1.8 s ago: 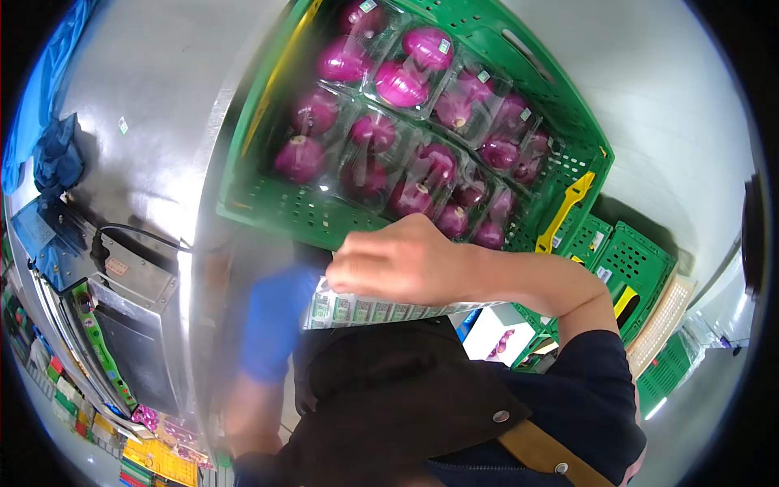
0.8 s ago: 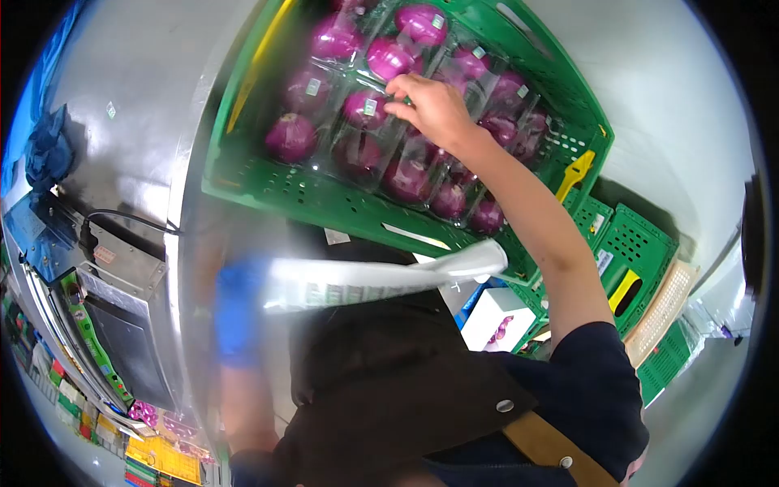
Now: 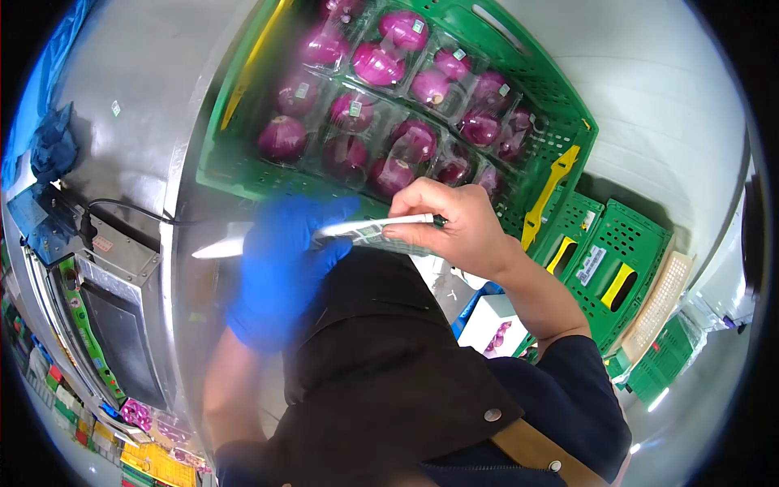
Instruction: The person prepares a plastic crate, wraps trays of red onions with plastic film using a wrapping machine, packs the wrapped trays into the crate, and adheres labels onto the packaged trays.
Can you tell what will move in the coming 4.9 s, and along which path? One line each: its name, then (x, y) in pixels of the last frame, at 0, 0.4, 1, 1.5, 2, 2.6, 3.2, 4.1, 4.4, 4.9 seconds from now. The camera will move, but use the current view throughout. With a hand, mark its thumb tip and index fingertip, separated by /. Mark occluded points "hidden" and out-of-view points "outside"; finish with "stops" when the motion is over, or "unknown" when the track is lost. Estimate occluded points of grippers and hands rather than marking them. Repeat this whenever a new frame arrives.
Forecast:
white sheet of green labels: (353, 231) (362, 272) (351, 284) (367, 286) (379, 284) (382, 292) (347, 306) outside (112, 40) (105, 55)
left hand: (343, 249)/(343, 206) (343, 275)/(343, 261) (336, 277)/(337, 268) (356, 284)/(355, 278) (368, 283)/(367, 276) (370, 297)/(369, 291) (330, 330)/(325, 315) (120, 433)/(109, 422) (167, 433)/(163, 426) (139, 390)/(139, 385)
right hand: (391, 236)/(395, 215) (392, 259)/(386, 235) (381, 263)/(380, 257) (441, 132)/(456, 127) (493, 168)/(496, 156) (478, 177)/(485, 151) (439, 171)/(446, 133) outside (100, 88)/(74, 65) (128, 435)/(122, 433)

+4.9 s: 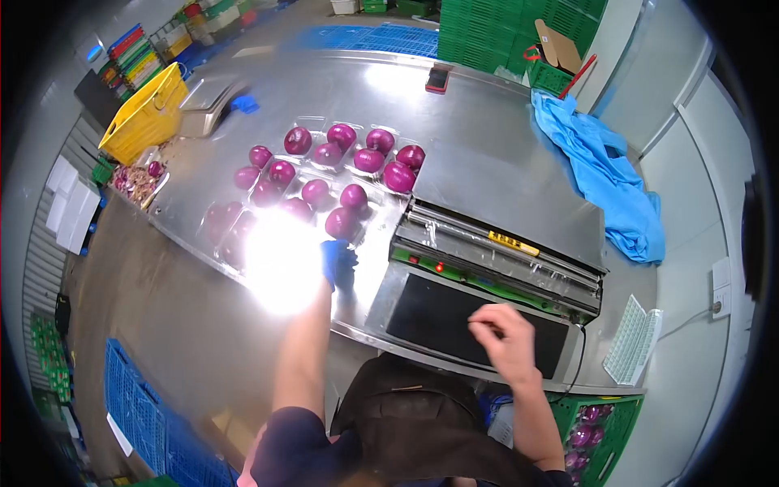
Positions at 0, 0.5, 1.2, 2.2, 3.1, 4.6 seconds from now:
clear tray of two red onions: (347, 212) (329, 260) (524, 195) (523, 193) (479, 317) (610, 425)
left hand: (342, 241)/(348, 244) (307, 288)/(309, 289) (476, 195)/(475, 194) (476, 133)/(474, 116) (407, 273)/(398, 294) (611, 387)/(592, 387)
right hand: (477, 329)/(479, 318) (333, 256)/(357, 230) (538, 201)/(557, 192) (573, 177)/(574, 177) (552, 320)/(549, 342) (618, 436)/(607, 432)

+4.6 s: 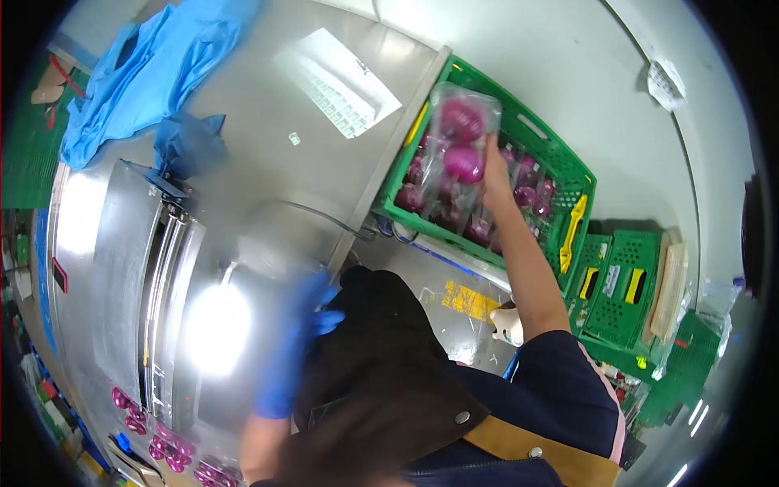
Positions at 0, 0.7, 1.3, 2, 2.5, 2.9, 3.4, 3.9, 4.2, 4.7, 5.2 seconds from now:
clear tray of two red onions: (463, 138) (468, 114) (462, 125) stops
clear tray of two red onions: (173, 438) (173, 438) (200, 431) (116, 415) (101, 351) (101, 351) (115, 375) (216, 393) (267, 422) (316, 422) (366, 414)
left hand: (301, 315)/(319, 282) (172, 455)/(167, 445) (226, 440)/(226, 438) (141, 442)/(130, 430) (150, 419)/(124, 400) (141, 467)/(134, 454) (102, 399)/(111, 391) (190, 410)/(194, 405) (223, 436)/(237, 442) (286, 406)/(300, 402) (314, 397)/(339, 396)
right hand: (489, 138)/(472, 143) (481, 102)/(488, 110) (190, 464)/(176, 456) (121, 423)/(95, 395) (150, 287)/(124, 297) (114, 355)/(108, 343) (86, 342)/(108, 332) (191, 352)/(206, 341) (255, 340)/(285, 347) (264, 405)/(274, 410) (370, 360)/(371, 346)

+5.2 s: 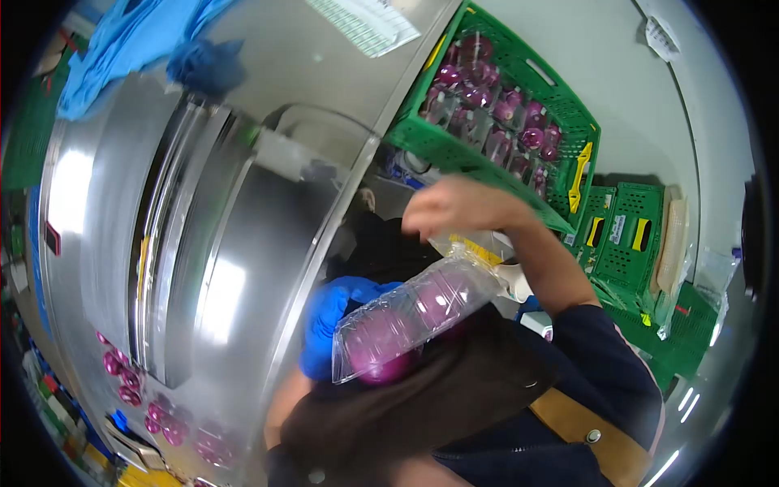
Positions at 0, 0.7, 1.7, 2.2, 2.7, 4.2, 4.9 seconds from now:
clear tray of two red onions: (408, 319) (474, 194) (513, 82) (500, 74) (502, 69) (461, 121) (461, 121)
clear tray of two dark red onions: hidden hidden hidden hidden hidden (180, 410) (118, 404)
left hand: (347, 295)/(374, 298) (478, 116)/(486, 117) (476, 81)/(493, 52) (464, 66)/(500, 53) (507, 63)/(506, 43) (203, 400)/(209, 401) (129, 426)/(126, 419)
right hand: (412, 247)/(409, 238) (500, 208)/(461, 168) (534, 75)/(525, 91) (524, 66)/(509, 81) (528, 80)/(522, 75) (198, 430)/(176, 423) (127, 404)/(99, 367)

